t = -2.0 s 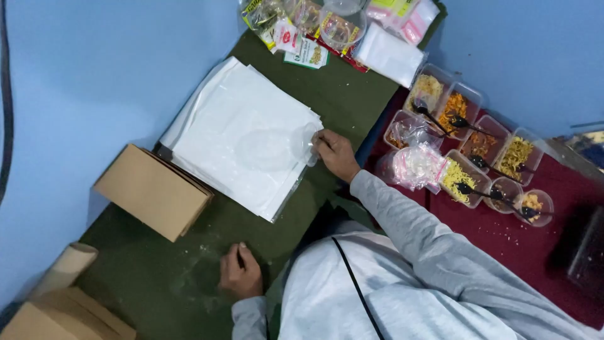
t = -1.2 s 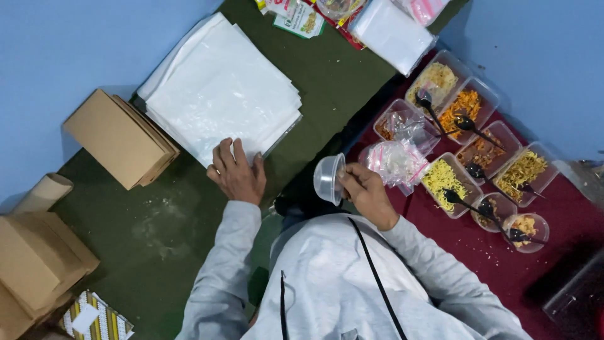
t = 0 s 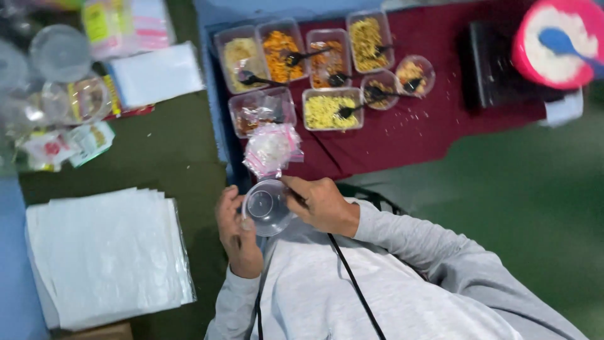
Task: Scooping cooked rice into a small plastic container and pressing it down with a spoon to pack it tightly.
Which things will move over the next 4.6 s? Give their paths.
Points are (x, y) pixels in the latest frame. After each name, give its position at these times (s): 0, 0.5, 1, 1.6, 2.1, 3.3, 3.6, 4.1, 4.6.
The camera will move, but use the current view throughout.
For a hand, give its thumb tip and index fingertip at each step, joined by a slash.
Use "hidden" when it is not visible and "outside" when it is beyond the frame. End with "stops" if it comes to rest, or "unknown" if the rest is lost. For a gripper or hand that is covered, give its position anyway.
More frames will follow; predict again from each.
small clear round plastic container: (267, 207) (397, 160) (343, 195) (384, 153) (396, 146) (448, 124) (499, 110) (482, 120) (435, 134)
left hand: (247, 219)/(233, 193) (236, 220)/(245, 199) (272, 207)/(278, 197) (349, 158)/(341, 149) (373, 133)/(388, 130) (416, 111)/(439, 110) (475, 92)/(496, 98) (458, 107)/(480, 106) (411, 122)/(434, 117)
right hand: (285, 192)/(281, 185) (416, 168)/(415, 156) (362, 194)/(360, 184) (403, 148)/(397, 137) (422, 138)/(417, 126) (475, 118)/(471, 102) (519, 110)/(517, 93) (543, 100)/(529, 90) (519, 110)/(508, 105)

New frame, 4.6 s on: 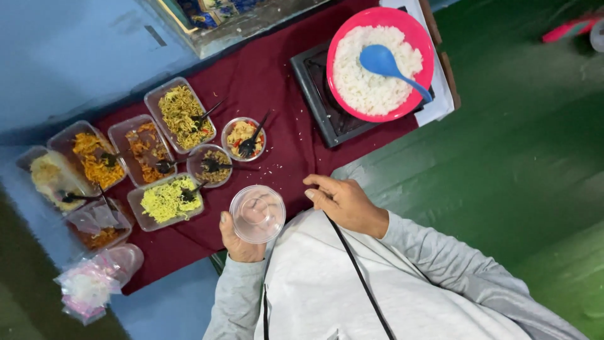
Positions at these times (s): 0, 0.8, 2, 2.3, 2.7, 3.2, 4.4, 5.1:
small clear round plastic container: (258, 214) (251, 225) (300, 219) (297, 222) (297, 222) (297, 216) (332, 120) (333, 122)
blue plastic rice spoon: (389, 68) (389, 68) (389, 62) (382, 47) (387, 54) (384, 55) (380, 67) (389, 77)
left hand: (224, 214)/(256, 194) (217, 220)/(250, 204) (273, 219)/(300, 203) (271, 224)/(297, 206) (271, 224)/(298, 206) (272, 219)/(299, 201) (307, 108)/(333, 111) (309, 109)/(335, 112)
right hand: (309, 192)/(304, 183) (401, 111)/(397, 100) (406, 72)/(414, 78) (413, 63)/(405, 53) (424, 69)/(411, 55) (421, 67)/(407, 57) (404, 77)/(402, 81) (407, 87)/(405, 91)

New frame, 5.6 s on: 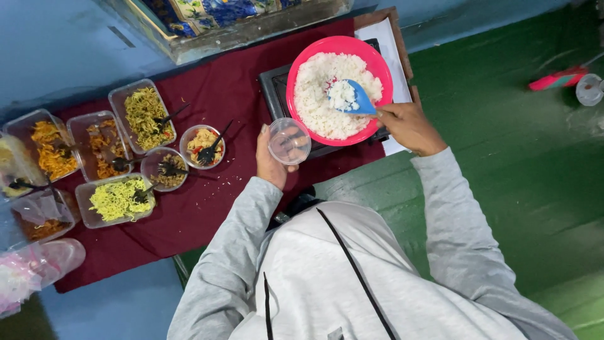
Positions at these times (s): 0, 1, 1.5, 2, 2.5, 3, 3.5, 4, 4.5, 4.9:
small clear round plastic container: (289, 142) (277, 157) (276, 165) (281, 168) (281, 168) (278, 169) (280, 172) (289, 165) stops
blue plastic rice spoon: (359, 102) (287, 154) (332, 105) (335, 100) (339, 105) (339, 100) (358, 78) (348, 85) stops
left hand: (262, 126)/(295, 130) (248, 143)/(278, 143) (247, 152)/(283, 149) (257, 155)/(288, 153) (256, 156)/(288, 154) (253, 157)/(286, 155) (255, 160)/(287, 159) (263, 151)/(296, 152) stops
right hand: (380, 114)/(375, 122) (318, 173)/(314, 161) (356, 123)/(354, 113) (353, 120)/(355, 115) (359, 123)/(363, 124) (362, 117)/(362, 115) (372, 100)/(376, 103) (371, 106)/(372, 109) (363, 106)/(365, 110) (366, 109)/(366, 111)

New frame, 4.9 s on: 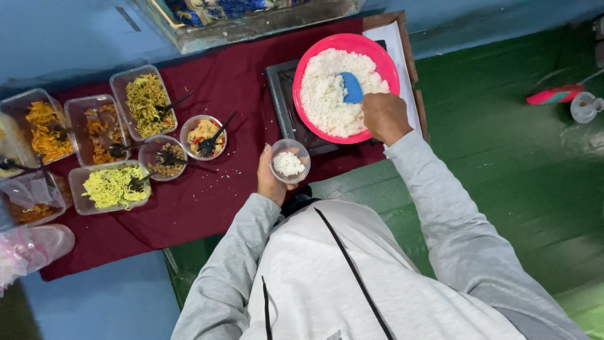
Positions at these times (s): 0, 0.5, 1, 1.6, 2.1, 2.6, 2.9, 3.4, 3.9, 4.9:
small clear round plastic container: (289, 161) (287, 162) (293, 158) (289, 152) (280, 156) (280, 164) (283, 167) (280, 172) (278, 175) (280, 178)
blue plastic rice spoon: (352, 90) (354, 95) (361, 100) (309, 146) (292, 152) (358, 93) (342, 110) (352, 98) (358, 89) (365, 86)
left hand: (266, 145)/(298, 149) (264, 146)/(296, 150) (270, 141)/(302, 146) (266, 135)/(294, 140) (253, 140)/(282, 144) (256, 148)/(288, 151) (260, 150)/(292, 152) (256, 155)/(289, 157) (254, 159)/(287, 161) (256, 163)/(290, 165)
right hand: (370, 111)/(369, 114) (372, 108)/(367, 111) (383, 119)/(378, 118) (329, 165)/(325, 151) (319, 173)/(317, 161) (378, 118)/(379, 115) (366, 123)/(366, 122) (375, 113)/(374, 109) (382, 107)/(384, 105) (379, 112)/(383, 113)

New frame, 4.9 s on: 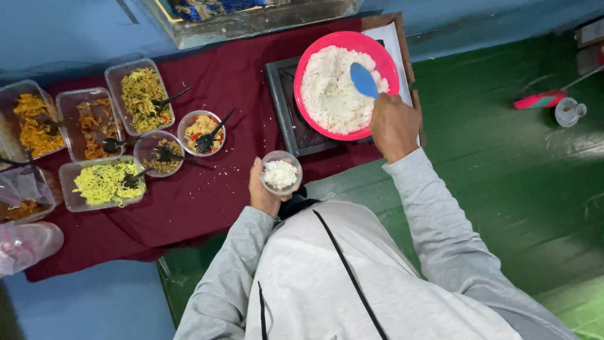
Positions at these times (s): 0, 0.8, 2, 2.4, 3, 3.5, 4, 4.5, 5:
small clear round plastic container: (280, 173) (277, 177) (299, 134) (299, 136) (295, 135) (291, 132) (289, 138) (286, 141) (287, 148)
blue plastic rice spoon: (365, 82) (354, 83) (346, 100) (348, 100) (357, 101) (298, 134) (309, 123) (294, 143) (359, 72)
left hand: (256, 158)/(290, 160) (254, 162)/(284, 163) (276, 112)/(302, 122) (274, 116)/(305, 125) (272, 116)/(303, 123) (265, 115)/(295, 123) (263, 117)/(293, 124) (261, 124)/(287, 130) (262, 129)/(290, 135)
right hand: (379, 108)/(383, 110) (371, 107)/(374, 110) (364, 114)/(360, 114) (367, 111)/(361, 114) (381, 116)/(373, 114) (318, 159)/(319, 146) (332, 150)/(331, 136) (321, 164)/(320, 156) (377, 94)/(378, 92)

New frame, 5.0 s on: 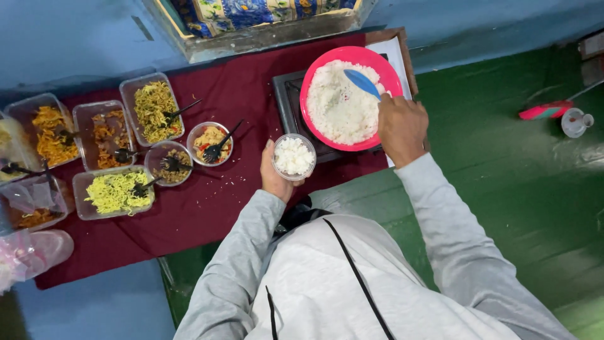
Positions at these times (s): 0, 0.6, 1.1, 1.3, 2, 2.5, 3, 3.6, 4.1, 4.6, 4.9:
small clear round plastic container: (293, 157) (305, 154) (314, 155) (313, 154) (313, 154) (305, 155) (290, 158) (269, 171) (266, 181) stops
blue plastic rice spoon: (364, 83) (366, 79) (363, 80) (353, 95) (356, 105) (371, 107) (300, 160) (275, 176) (275, 187) (271, 194) (273, 191)
left hand: (270, 138)/(297, 144) (284, 136)/(310, 144) (293, 135)/(317, 144) (293, 134)/(318, 143) (291, 134)/(317, 144) (283, 136)/(310, 146) (266, 142)/(293, 146) (239, 160)/(269, 159) (237, 169)/(266, 168) (230, 173)/(261, 170) (233, 168)/(265, 168)
right hand: (383, 104)/(383, 102) (385, 104)/(383, 94) (379, 107)/(378, 99) (369, 118)/(371, 115) (375, 119)/(371, 119) (390, 122)/(387, 119) (329, 180)/(325, 170) (306, 189)/(305, 183) (308, 200)/(304, 194) stops

